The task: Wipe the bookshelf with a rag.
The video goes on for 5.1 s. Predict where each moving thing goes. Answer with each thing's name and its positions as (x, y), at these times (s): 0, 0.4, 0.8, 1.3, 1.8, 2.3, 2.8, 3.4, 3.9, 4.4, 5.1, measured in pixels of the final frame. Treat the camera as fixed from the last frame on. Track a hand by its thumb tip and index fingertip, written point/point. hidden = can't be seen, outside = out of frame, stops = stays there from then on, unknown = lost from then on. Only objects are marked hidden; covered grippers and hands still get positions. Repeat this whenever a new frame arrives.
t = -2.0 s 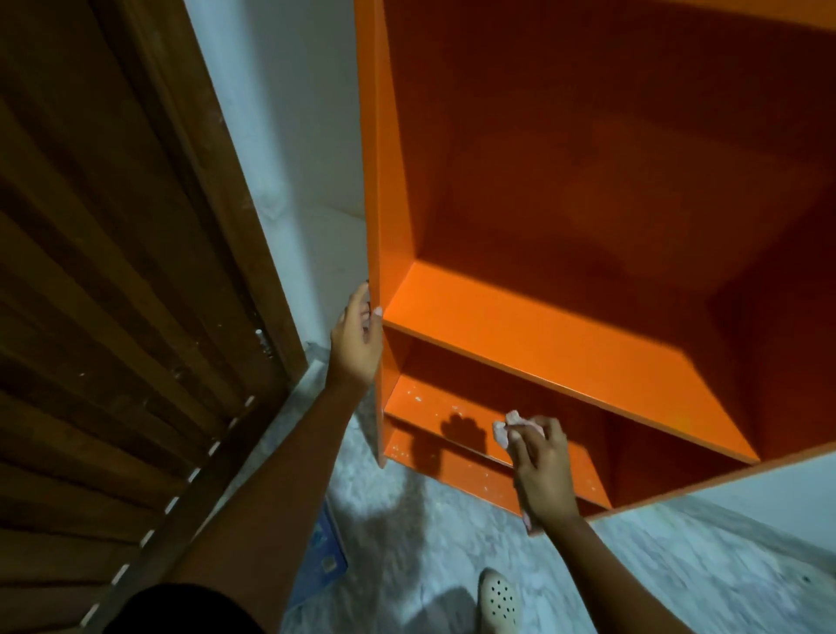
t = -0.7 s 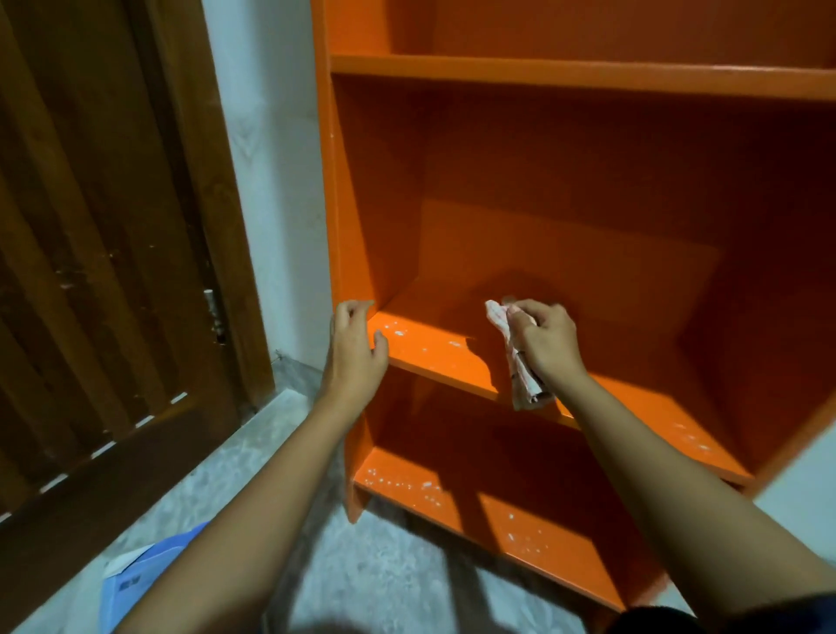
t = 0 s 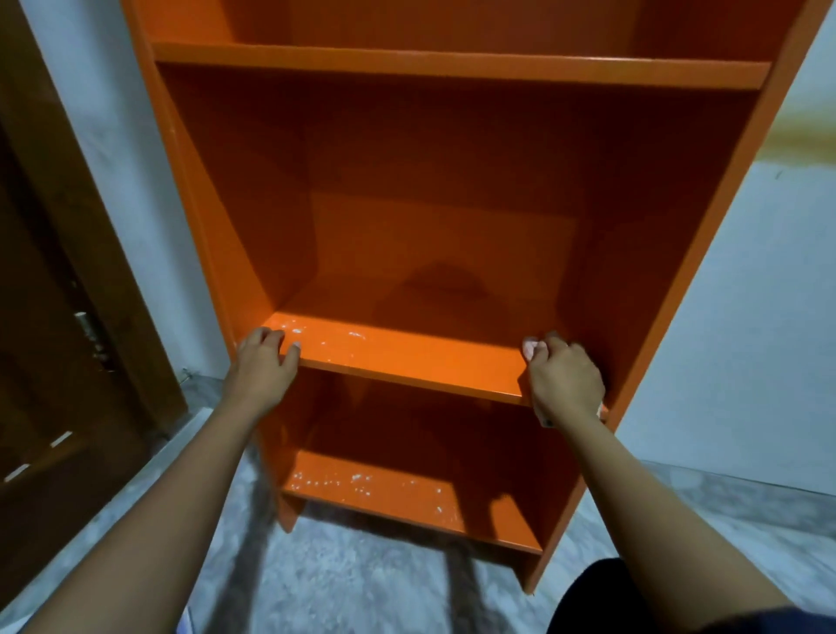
white and orange checked rag: (536, 366) (437, 351) (363, 333) (319, 317) (288, 320) (274, 357) (366, 343) (273, 353) (255, 353) (257, 354) (365, 372)
left hand: (295, 343)/(279, 333) (295, 342)/(279, 331) (291, 345)/(280, 332) (283, 337)/(282, 334) (271, 348)/(276, 337) (224, 293)/(192, 239) (223, 301)/(186, 247) (227, 297)/(188, 245) (228, 297)/(187, 247) (226, 301)/(192, 254) (316, 344)/(311, 341)
right hand: (547, 340)/(546, 342) (447, 328)/(448, 334) (372, 314)/(373, 322) (309, 302)/(314, 296) (284, 307)/(275, 309) (275, 367)/(266, 365) (374, 338)/(367, 333) (261, 343)/(262, 304) (242, 342)/(252, 298) (243, 357)/(254, 315) (349, 370)/(356, 329)

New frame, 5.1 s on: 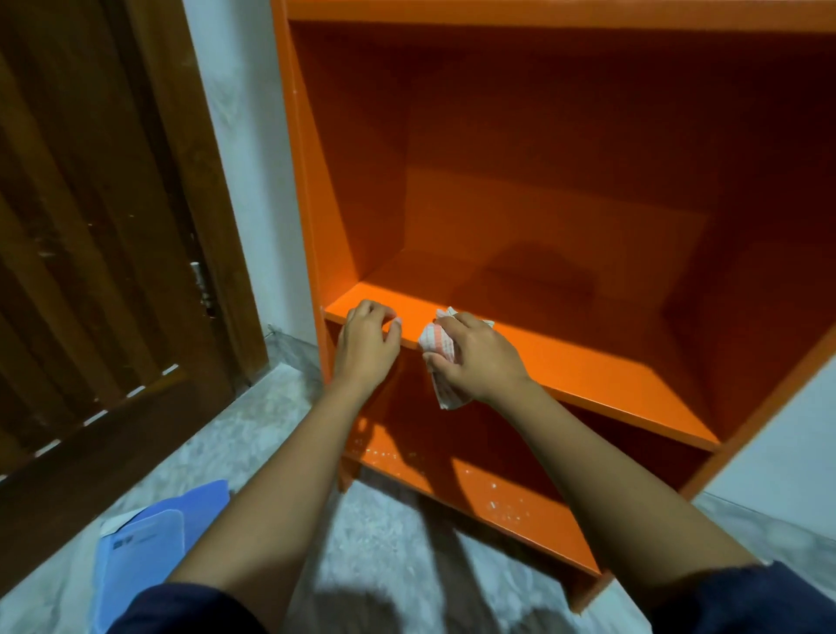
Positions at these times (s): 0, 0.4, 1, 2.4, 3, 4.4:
white and orange checked rag: (441, 353) (520, 381) (516, 503) (428, 467) (371, 452) (348, 484)
left hand: (396, 318)/(391, 314) (445, 339)/(436, 330) (387, 417)/(383, 384) (333, 387)/(316, 365) stops
right hand: (427, 348)/(437, 308) (512, 376)/(517, 332) (517, 498)/(530, 466) (424, 458)/(431, 442) (367, 442)/(363, 431) (345, 462)/(338, 452)

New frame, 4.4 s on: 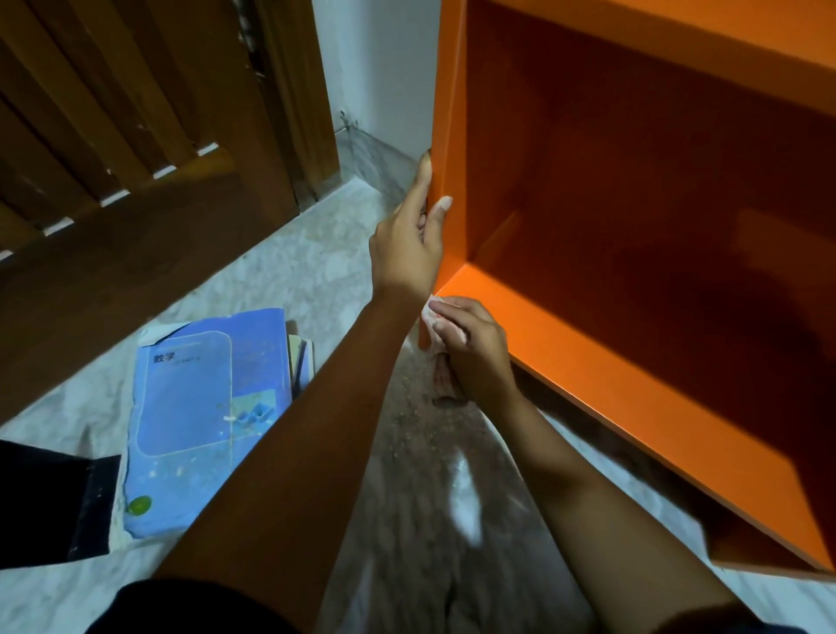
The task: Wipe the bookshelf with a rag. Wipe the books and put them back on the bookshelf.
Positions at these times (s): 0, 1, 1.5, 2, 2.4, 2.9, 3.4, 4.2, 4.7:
white and orange checked rag: (441, 350) (469, 364) (555, 442) (514, 446) (317, 424) (278, 437) (292, 441) (325, 424) outside
left hand: (443, 196)/(418, 151) (438, 203)/(417, 162) (446, 227)/(425, 182) (369, 321)/(374, 292) (165, 418)/(152, 399) (138, 399)/(147, 404) (151, 371)/(142, 349) (142, 353)/(112, 307) unknown
right hand: (441, 321)/(431, 305) (467, 339)/(461, 338) (560, 404)/(548, 386) (537, 405)/(515, 394) (314, 384)/(314, 397) (277, 377)/(276, 383) (289, 388)/(288, 386) (333, 384)/(343, 386) outside

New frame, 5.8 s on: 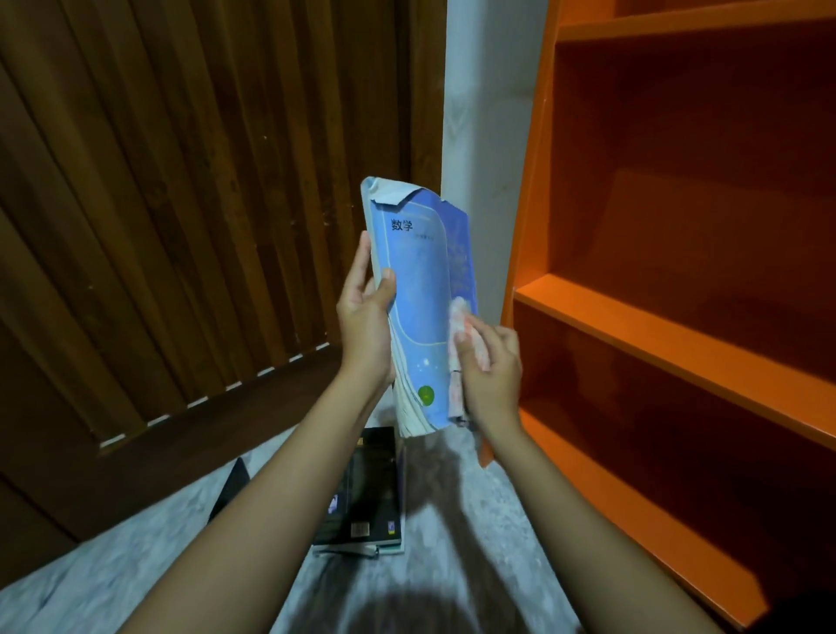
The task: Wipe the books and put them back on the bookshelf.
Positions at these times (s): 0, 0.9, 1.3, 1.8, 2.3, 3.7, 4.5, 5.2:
white and orange checked rag: (461, 356) (469, 385) (418, 375) (480, 368) (480, 409) (457, 381) (428, 353) (454, 370)
blue Chinese math textbook: (422, 303) (396, 295) (418, 287) (409, 319) (418, 341) (385, 361) (425, 348) (420, 339)
left hand: (395, 273)/(372, 237) (352, 270)/(328, 236) (371, 269)/(350, 232) (374, 287)/(352, 251) (378, 303)/(365, 260) (353, 285)/(326, 248) (391, 260)/(386, 229) (368, 245)/(363, 219)
right hand: (462, 333)/(464, 316) (479, 359)/(483, 336) (422, 371)/(416, 342) (490, 347)/(495, 320) (470, 382)/(485, 346) (455, 354)/(471, 320) (427, 322)/(431, 300) (463, 328)/(466, 302)

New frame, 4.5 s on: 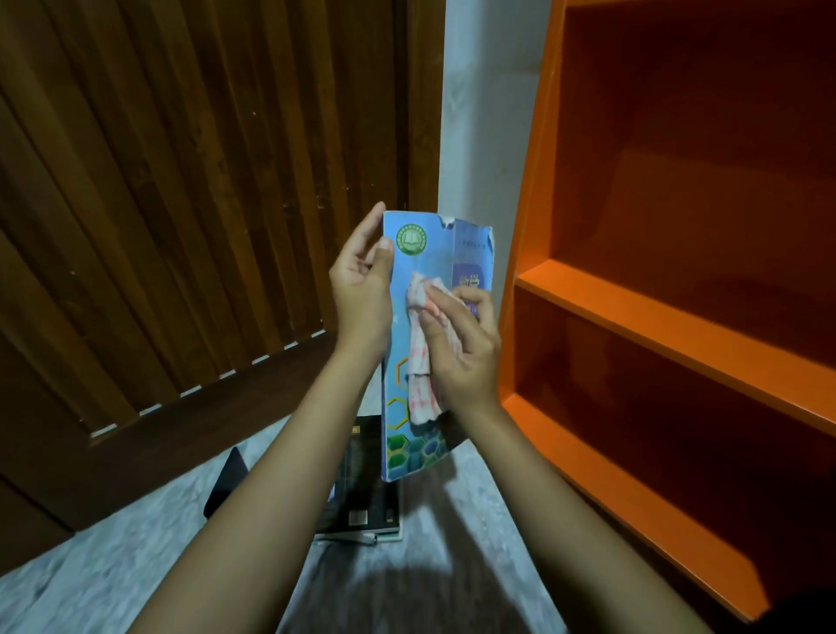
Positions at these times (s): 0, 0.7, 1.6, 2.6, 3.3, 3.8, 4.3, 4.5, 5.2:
white and orange checked rag: (427, 342) (454, 360) (408, 422) (422, 462) (560, 310) (616, 232) (615, 210) (606, 210) (601, 241)
blue Chinese math textbook: (425, 337) (421, 328) (412, 323) (400, 314) (483, 273) (568, 213) (579, 188) (570, 192) (573, 192)
left hand: (389, 245)/(383, 212) (364, 228)/(358, 200) (362, 230)/(354, 201) (349, 225)/(339, 198) (432, 158)/(427, 122) (515, 118)/(509, 81) (557, 121)/(547, 69) stops
right hand: (426, 310)/(430, 287) (464, 316)/(467, 289) (403, 397)/(397, 365) (424, 421)/(418, 399) (548, 271)/(564, 232) (626, 192)/(648, 160) (629, 170)/(646, 146) (612, 167)/(624, 145) (605, 198)/(617, 181)

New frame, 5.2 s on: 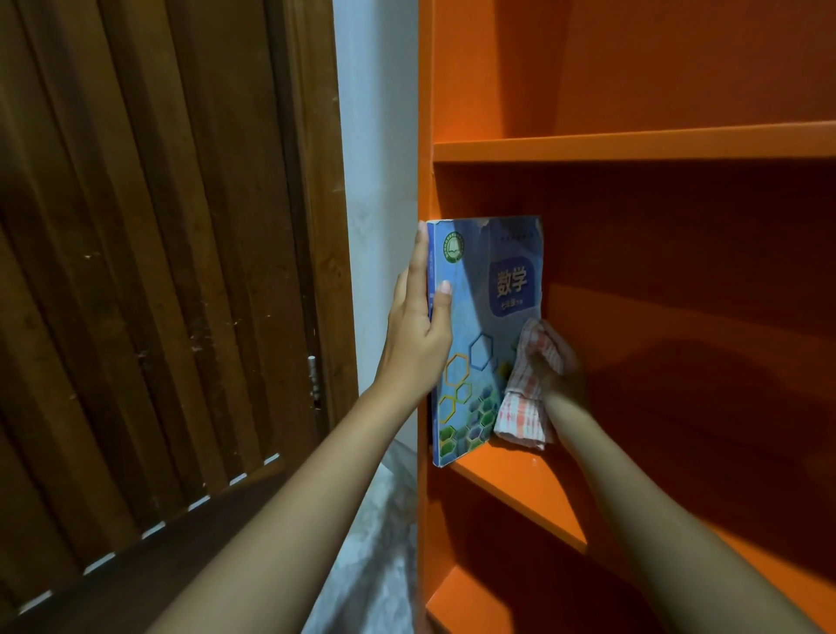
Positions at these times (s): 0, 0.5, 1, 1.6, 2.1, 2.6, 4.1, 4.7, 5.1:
white and orange checked rag: (525, 388) (530, 398) (482, 480) outside outside outside outside outside outside
left hand: (450, 279)/(425, 218) (449, 281)/(424, 219) (411, 320)/(393, 258) (179, 589)/(186, 555) outside outside/(111, 626) (47, 490)/(3, 413) outside outside
right hand: (521, 340)/(532, 318) (523, 351)/(530, 330) (483, 431)/(489, 398) (285, 631)/(289, 596) outside outside/(247, 617) (106, 626)/(127, 574) (268, 572)/(273, 533) (260, 595)/(274, 555)

